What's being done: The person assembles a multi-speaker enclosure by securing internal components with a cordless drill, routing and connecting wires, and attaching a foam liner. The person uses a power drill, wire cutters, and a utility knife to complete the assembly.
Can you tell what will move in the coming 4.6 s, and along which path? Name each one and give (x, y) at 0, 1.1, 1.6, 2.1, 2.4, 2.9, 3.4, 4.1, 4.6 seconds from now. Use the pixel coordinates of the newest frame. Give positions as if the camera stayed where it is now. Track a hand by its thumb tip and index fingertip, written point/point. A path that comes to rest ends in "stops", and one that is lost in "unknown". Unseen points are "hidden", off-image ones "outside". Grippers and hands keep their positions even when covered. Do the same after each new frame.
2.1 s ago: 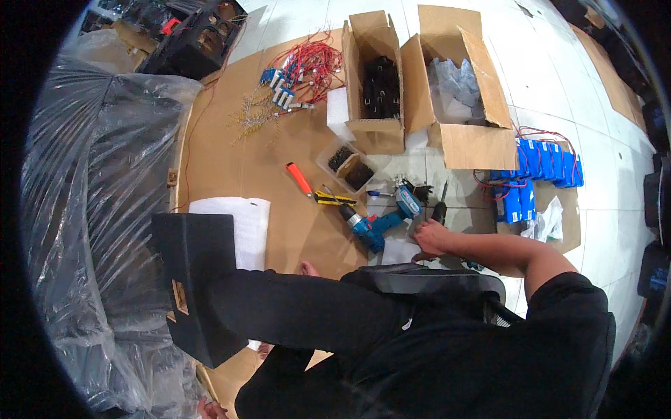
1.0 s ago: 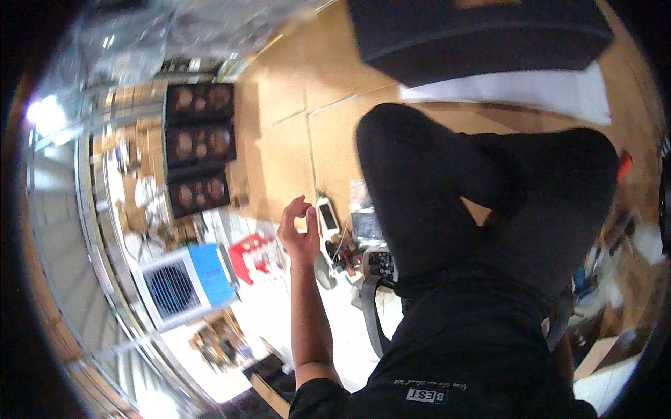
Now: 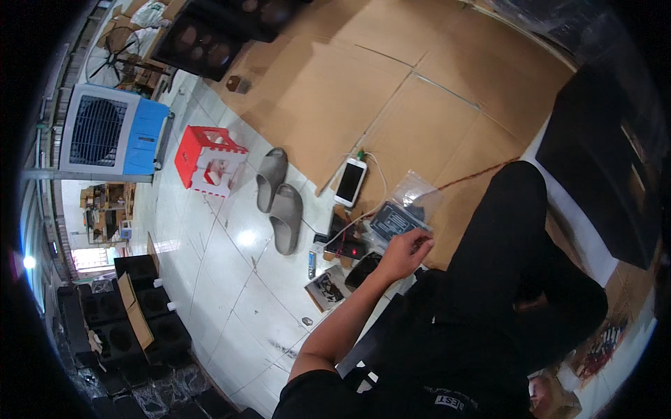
white foam block: hidden (561, 272) (560, 300) (568, 284) (573, 269) (663, 220) (651, 211) stops
left hand: (432, 245)/(429, 241) (563, 300)/(579, 254) (563, 311)/(570, 289) (554, 290)/(557, 267) (551, 269)/(552, 245) (635, 188)/(644, 171) (633, 186)/(640, 180) stops
right hand: (571, 362)/(585, 354) (566, 302)/(573, 284) (569, 317)/(580, 295) (581, 319)/(596, 306) (572, 331)/(582, 323) (564, 327)/(574, 316) stops

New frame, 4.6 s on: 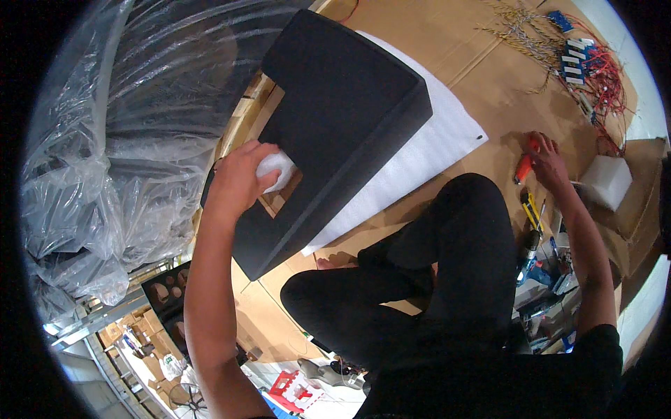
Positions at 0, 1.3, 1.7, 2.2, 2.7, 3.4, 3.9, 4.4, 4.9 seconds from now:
white foam block: (274, 172) (305, 328) (301, 328) (303, 330) (315, 328) (318, 335) stops
orange utility knife: (526, 160) (521, 214) (550, 164) (543, 140) stops
yellow utility knife: (532, 211) (532, 211) (532, 211) (515, 190) (515, 189) (533, 191) (549, 194) (353, 348) (363, 349)
left hand: (272, 174)/(273, 152) (303, 335)/(291, 332) (299, 334)/(286, 332) (299, 336)/(288, 333) (314, 333)/(301, 332) (325, 338)/(307, 339) (329, 334)/(312, 336) stops
right hand: (536, 164)/(528, 149) (521, 235)/(521, 205) (526, 189)/(534, 173) (521, 178)/(524, 168) (549, 195)/(541, 191) (506, 160)/(505, 160) (562, 204)/(550, 188) (358, 346)/(360, 334) (356, 344)/(367, 341)

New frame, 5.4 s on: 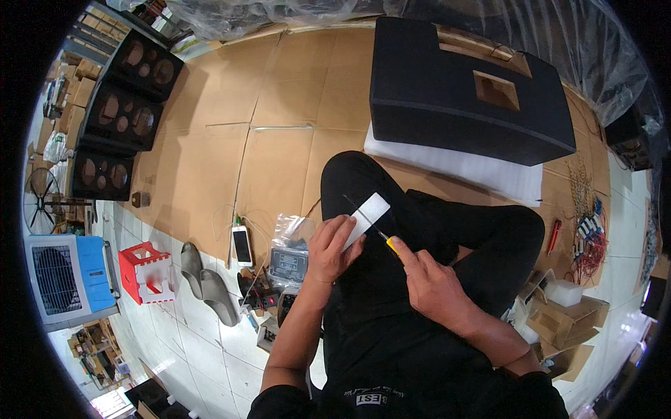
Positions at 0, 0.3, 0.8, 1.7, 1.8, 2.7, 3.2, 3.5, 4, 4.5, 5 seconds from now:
white foam block: (364, 219) (364, 218) (364, 219) (361, 224) (361, 223) (354, 207) (381, 167) (456, 164) (470, 145) (463, 174) (483, 178)
white foam offcut: hidden hidden hidden hidden hidden hidden (352, 212) (414, 200) (423, 184) (427, 206) (445, 222)
yellow utility knife: (395, 245) (390, 249) (391, 253) (393, 258) (391, 256) (383, 247) (510, 247) (547, 273) (554, 254) (506, 274) hidden
left hand: (360, 235)/(353, 219) (360, 234)/(354, 218) (360, 235)/(352, 220) (358, 241)/(353, 229) (357, 242)/(352, 230) (352, 210)/(334, 195) (365, 168)/(365, 168) (448, 163)/(443, 163) (463, 143)/(454, 142) (456, 180)/(449, 173) (468, 190)/(463, 174)
right hand: (412, 273)/(400, 241) (408, 277)/(390, 245) (407, 281)/(388, 247) (402, 279)/(385, 248) (400, 278)/(383, 247) (396, 270)/(381, 238) (502, 259)/(507, 242) (554, 267)/(539, 273) (558, 250)/(548, 250) (513, 270)/(524, 265) (501, 178)/(500, 151)

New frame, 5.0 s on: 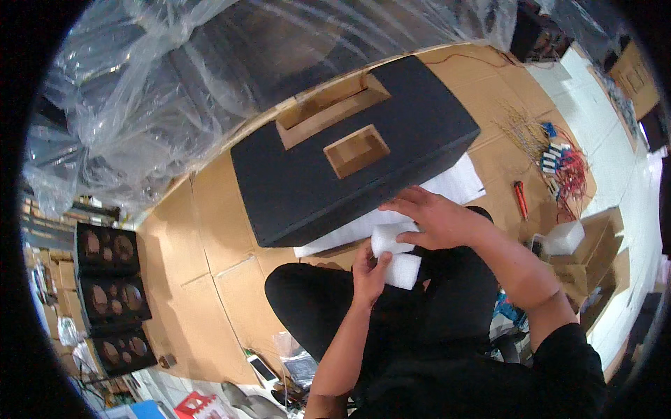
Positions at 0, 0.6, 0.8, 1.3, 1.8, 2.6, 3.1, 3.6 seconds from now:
white foam block: (393, 238) (355, 146) (353, 145) (352, 143) (353, 140) (360, 138) (358, 139) (337, 147)
white foam offcut: (403, 270) (377, 247) stops
left hand: (390, 252)/(380, 238) (379, 242)/(373, 228) (339, 170)/(326, 146) (342, 151)/(335, 122) (341, 148)/(332, 121) (342, 143)/(332, 118) (343, 148)/(337, 118) (319, 138)/(322, 118)
right hand: (404, 234)/(388, 211) (373, 150)/(366, 143) (371, 145)/(363, 139) (369, 142)/(363, 141) (372, 137)/(363, 129) (373, 130)/(360, 112) (370, 132)/(354, 111) (347, 153)/(343, 120)

